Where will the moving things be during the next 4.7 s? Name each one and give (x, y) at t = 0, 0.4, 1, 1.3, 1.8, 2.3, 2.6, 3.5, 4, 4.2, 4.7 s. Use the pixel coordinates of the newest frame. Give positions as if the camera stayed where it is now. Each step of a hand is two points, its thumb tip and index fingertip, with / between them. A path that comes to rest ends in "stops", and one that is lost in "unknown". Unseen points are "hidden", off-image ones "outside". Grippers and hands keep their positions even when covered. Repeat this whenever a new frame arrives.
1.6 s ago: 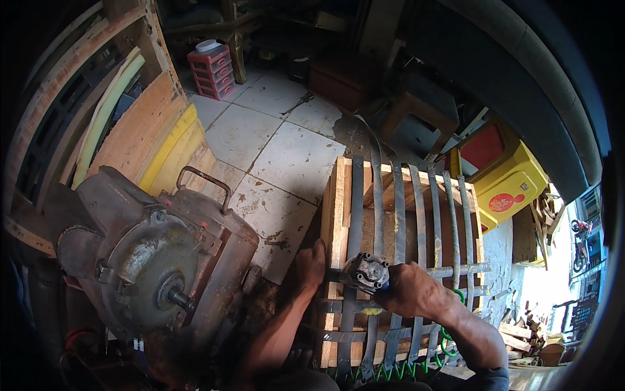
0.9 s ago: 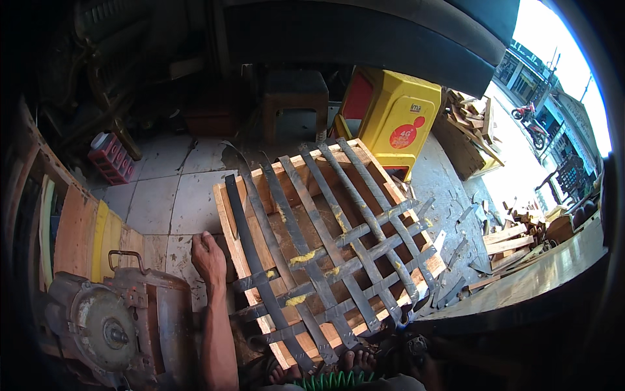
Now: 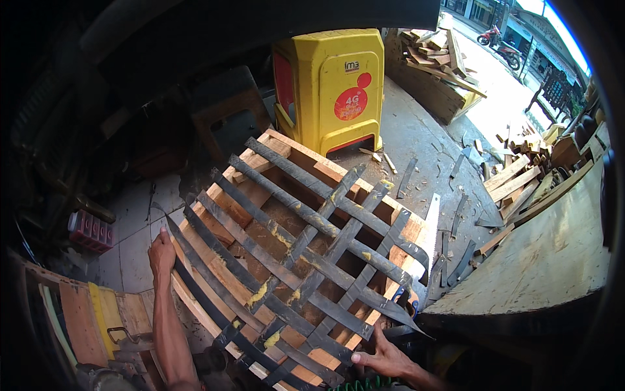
wooden seat frame with rubber webbing: (298, 259) (248, 240) (259, 281) (240, 273) (252, 230) (258, 231) (287, 250) stops
left hand: (160, 230)/(165, 241) (148, 305)/(153, 314) (200, 378)/(199, 380) (213, 382)/(210, 381) (336, 358)/(332, 333) (161, 266)/(155, 277) (201, 326)/(192, 330) outside (340, 390)/(333, 371) (338, 390)/(334, 375) (331, 388)/(327, 381)
right hand: (350, 355)/(374, 313) (322, 239)/(334, 209) (312, 219)/(311, 196) (305, 209)/(309, 182) (330, 180)/(343, 158) (329, 269)/(347, 236) (379, 237)/(380, 209) outside (357, 366)/(366, 350) (372, 376)/(379, 360) (394, 349)/(393, 342)

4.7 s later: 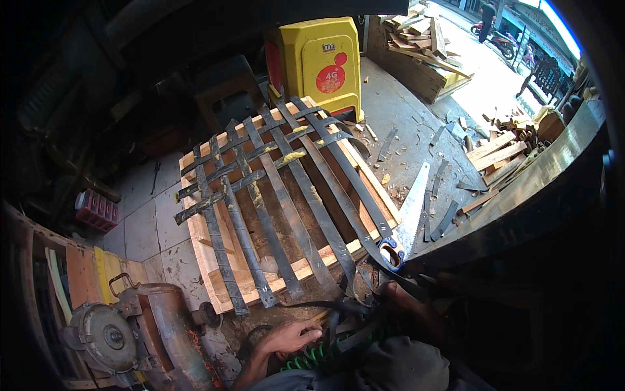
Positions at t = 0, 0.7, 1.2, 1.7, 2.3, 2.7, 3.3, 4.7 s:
black rubber strap: (356, 309) (186, 162) (189, 236) (151, 247) (180, 262) (202, 242) (209, 218) (236, 213)
left hand: (322, 336)/(319, 333) (172, 201)/(210, 197) (177, 193)/(166, 186) (186, 226)/(181, 229) (216, 228)/(212, 232) (191, 217)/(190, 228) (240, 198)/(229, 195) (277, 171)/(269, 161)
right hand: (384, 299)/(383, 293) (203, 111)/(207, 128) (199, 175)/(208, 193) (218, 229)/(226, 233) (228, 235)/(228, 238) (226, 183)/(237, 190) (253, 182)/(256, 175) (299, 160)/(295, 154)

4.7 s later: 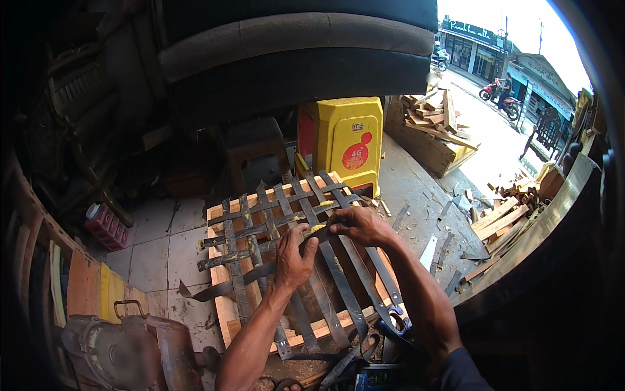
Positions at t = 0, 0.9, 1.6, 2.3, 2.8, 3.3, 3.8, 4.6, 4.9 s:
pneumatic staple gun: (377, 377) (377, 377) (377, 377) (377, 377) (377, 377) (377, 377) (377, 377) (377, 377) (379, 361)
black rubber strap: (269, 269) (279, 273) (291, 266) (294, 267) (291, 271) (294, 268) (295, 268) (300, 266) (299, 264)
left hand: (314, 238)/(306, 228) (326, 250)/(319, 237) (360, 237)/(354, 237) (363, 230)/(366, 238) (362, 242)/(354, 227) (364, 247)/(366, 236) (366, 247)/(369, 236) (362, 248)/(369, 235) (361, 244)/(367, 232)
right hand: (332, 231)/(329, 224) (358, 240)/(357, 240) (369, 248)/(376, 237) (368, 239)/(380, 225) (386, 220)/(386, 228) (393, 249)/(397, 244) (394, 341)/(399, 345) (407, 375)/(395, 382) (374, 381)/(385, 381)

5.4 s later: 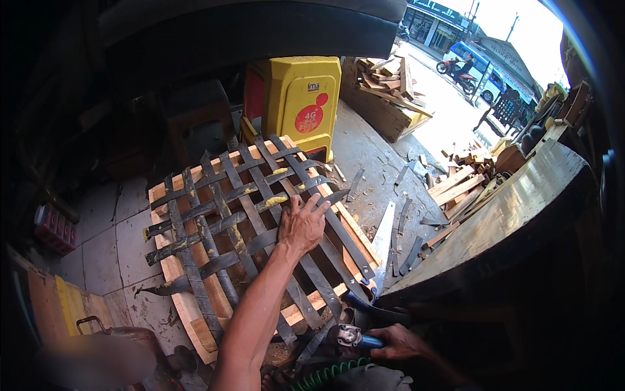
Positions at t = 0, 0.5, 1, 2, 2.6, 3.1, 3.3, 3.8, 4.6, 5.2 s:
pneumatic staple gun: (353, 338) (357, 181) (345, 183) (366, 202) (364, 197) (364, 195) (340, 191) (251, 219) (114, 277) (117, 285)
black rubber strap: (249, 247) (254, 245) (250, 246) (259, 245) (247, 245) (243, 252) (247, 256) (246, 252) (237, 248) (234, 251)
left hand: (319, 217)/(325, 202) (322, 219)/(327, 205) (320, 219)/(325, 206) (176, 251)/(171, 246) (152, 260)/(160, 276) (160, 280)/(172, 285) (166, 288)/(170, 288) (170, 283)/(176, 281) (163, 273)/(188, 281) (165, 271)/(187, 283)
right hand: (369, 354)/(365, 333) (363, 198)/(367, 197) (353, 203)/(364, 201) (368, 216)/(374, 217) (377, 217)/(380, 214) (394, 212)/(393, 199) (375, 219)/(375, 208) (321, 250)/(330, 242) (189, 296)/(200, 283) (195, 300)/(208, 287)

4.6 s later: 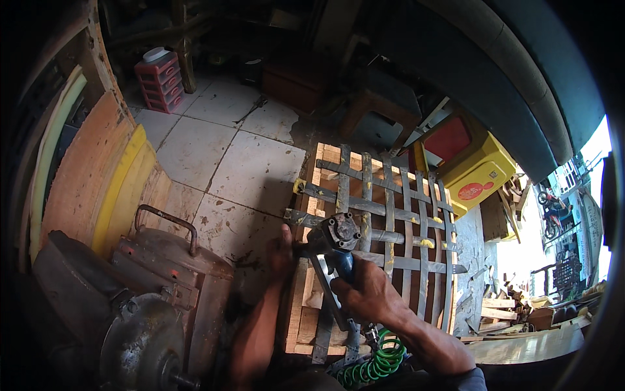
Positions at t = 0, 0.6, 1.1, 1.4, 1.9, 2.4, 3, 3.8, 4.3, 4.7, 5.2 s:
pneumatic staple gun: (335, 244) (335, 247) (345, 245) (452, 278) hidden hidden hidden hidden hidden hidden hidden
black rubber strap: (383, 260) (377, 260) (379, 259) (368, 255) (390, 257) stops
worn rubber strap with yellow residue: hidden hidden hidden hidden hidden hidden (414, 365) (267, 361) outside outside (321, 385)
left hand: (286, 224)/(294, 243) (287, 222)/(292, 244) (288, 222)/(293, 241) (284, 223)/(283, 222) (238, 277)/(237, 260) (293, 352)/(292, 354) (269, 343)/(262, 337) (248, 330)/(262, 334) (295, 357)/(282, 343) outside/(383, 376) (328, 298)/(396, 313)
right hand: (335, 281)/(341, 271) (338, 288)/(348, 280) (345, 287)/(352, 279) (438, 315)/(437, 311) outside/(403, 382) (341, 372)/(351, 364) (451, 344)/(450, 340) (369, 362)/(369, 353) outside outside outside

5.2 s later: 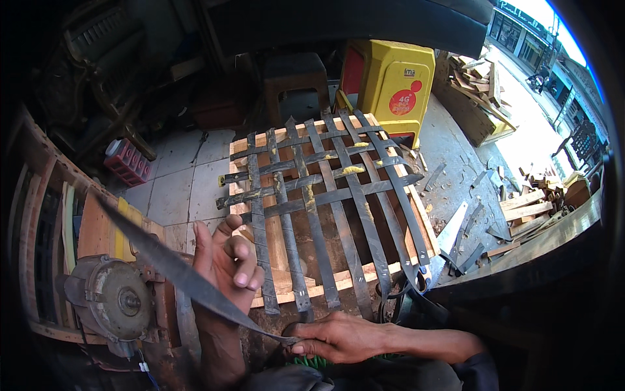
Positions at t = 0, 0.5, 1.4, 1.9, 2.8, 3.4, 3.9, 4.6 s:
worn rubber strap with yellow residue: (249, 323) (274, 282) (219, 279) (252, 283) (312, 239) (311, 234) (326, 208) (320, 220)
left hand: (187, 228)/(233, 224) (278, 305)/(259, 240) (243, 231)/(233, 223) (282, 238)/(276, 235) (281, 269)/(271, 260) (231, 246)/(226, 239) (341, 206)/(327, 207) (306, 216)/(291, 221)
right hand: (296, 349)/(300, 345) (294, 292)/(281, 300) (292, 228)/(296, 227) (288, 236)/(290, 230) (381, 175)/(392, 176) (381, 202)/(397, 205) (349, 197)/(355, 191) (354, 217)/(355, 212)

